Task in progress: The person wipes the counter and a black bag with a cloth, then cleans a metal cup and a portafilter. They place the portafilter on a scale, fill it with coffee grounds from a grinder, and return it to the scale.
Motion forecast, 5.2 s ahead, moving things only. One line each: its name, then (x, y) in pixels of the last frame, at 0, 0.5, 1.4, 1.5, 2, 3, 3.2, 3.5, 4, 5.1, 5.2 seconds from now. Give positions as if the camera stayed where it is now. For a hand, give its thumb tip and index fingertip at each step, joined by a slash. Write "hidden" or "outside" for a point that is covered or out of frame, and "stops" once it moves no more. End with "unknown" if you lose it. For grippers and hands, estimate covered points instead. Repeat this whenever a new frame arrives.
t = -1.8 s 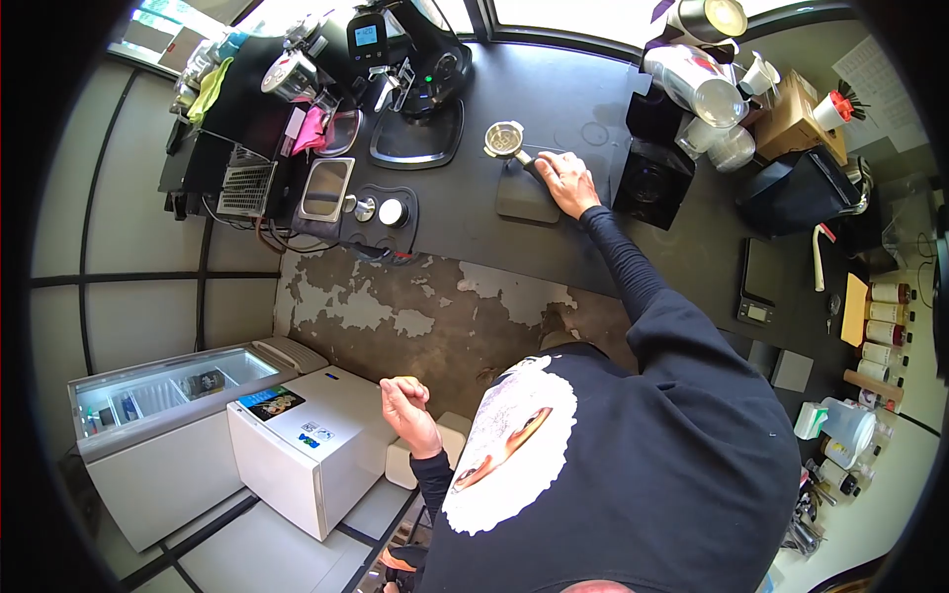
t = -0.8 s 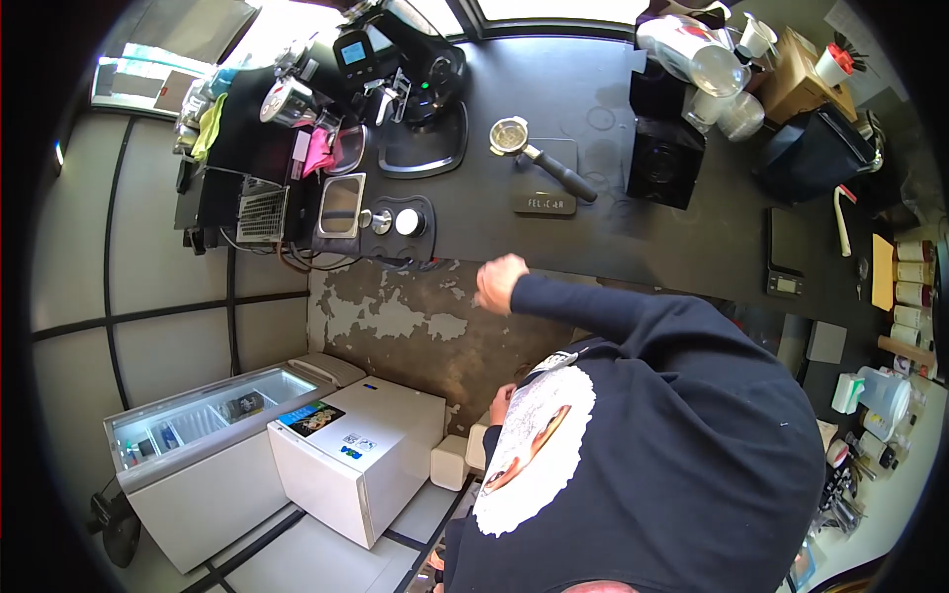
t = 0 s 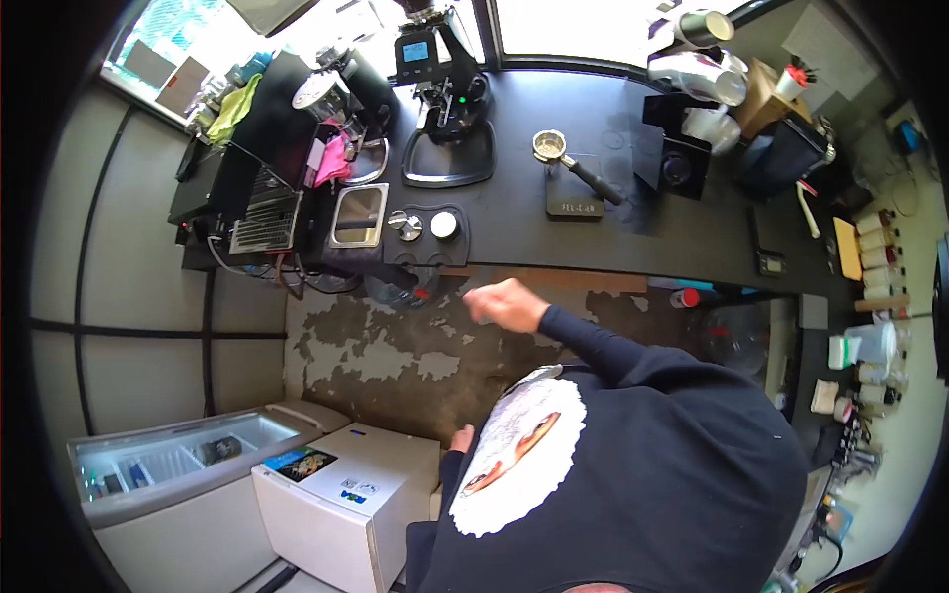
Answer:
metal portafilter with black handle: (564, 157) (564, 157) (563, 159) (552, 156) (436, 124) (437, 117) stops
left hand: (475, 427)/(471, 428) (435, 433)/(429, 443) (434, 364)/(433, 374) (432, 361)/(431, 371) (419, 324)/(419, 344) (362, 307)/(361, 310) (372, 304)/(373, 309) (370, 333)/(368, 336) (359, 350)/(357, 355) (521, 18)/(511, 9) (512, 36)/(517, 31)
right hand: (470, 309)/(480, 321) (460, 359)/(481, 364) (577, 182)/(587, 170) (569, 181)/(581, 178) (438, 151)/(450, 153) (422, 135)/(443, 150) (421, 136)/(444, 151) (420, 136)/(443, 152) (421, 136)/(443, 152) (421, 143)/(441, 152) (419, 152)/(441, 146)

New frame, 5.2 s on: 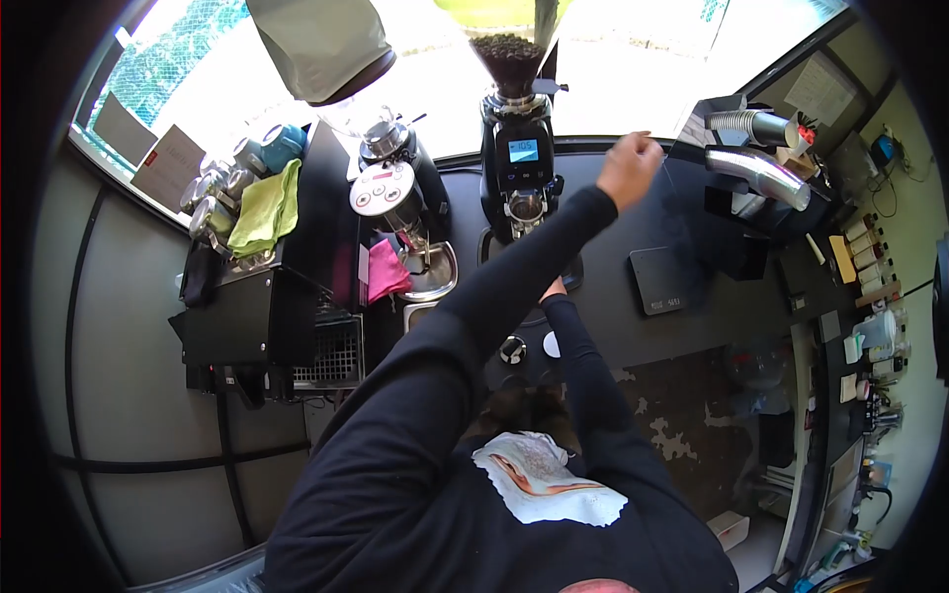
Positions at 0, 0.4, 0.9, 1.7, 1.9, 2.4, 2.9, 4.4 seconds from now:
left hand: (654, 154)/(649, 144) (502, 430)/(486, 434) (427, 486)/(423, 484) (408, 447)/(411, 450) (421, 463)/(422, 466) stops
right hand: (514, 265)/(531, 254) (521, 249)/(538, 264) (520, 249)/(539, 265) (520, 246)/(535, 270) stops

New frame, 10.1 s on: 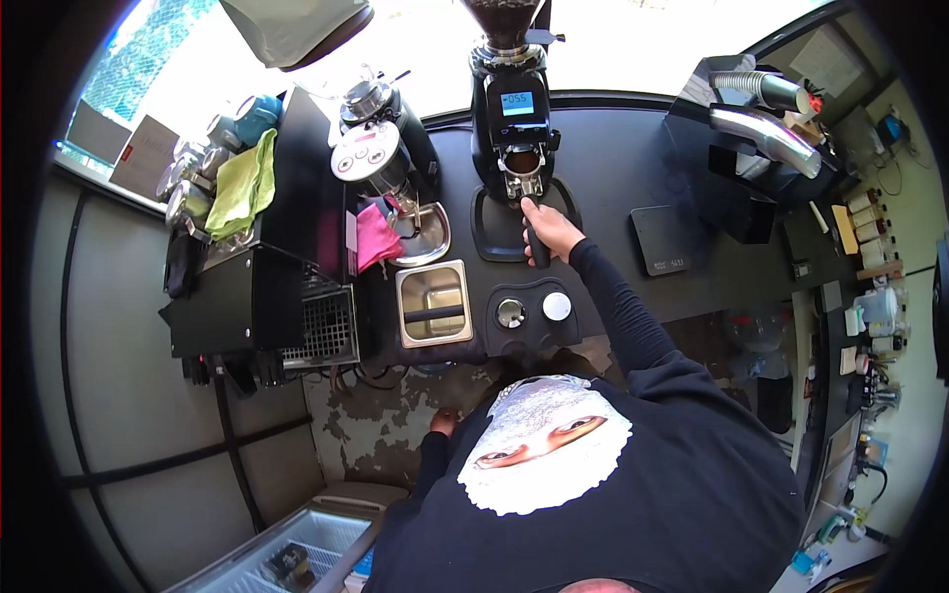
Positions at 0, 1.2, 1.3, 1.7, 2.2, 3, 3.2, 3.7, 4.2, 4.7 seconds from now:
left hand: (459, 411)/(458, 413) (435, 402)/(435, 405) (435, 406)/(435, 410) (438, 405)/(439, 406) (438, 412)/(438, 407) (439, 400)/(435, 401) (438, 405)/(437, 403) (438, 407)/(436, 404) (438, 403)/(438, 400) (439, 410)/(440, 409)

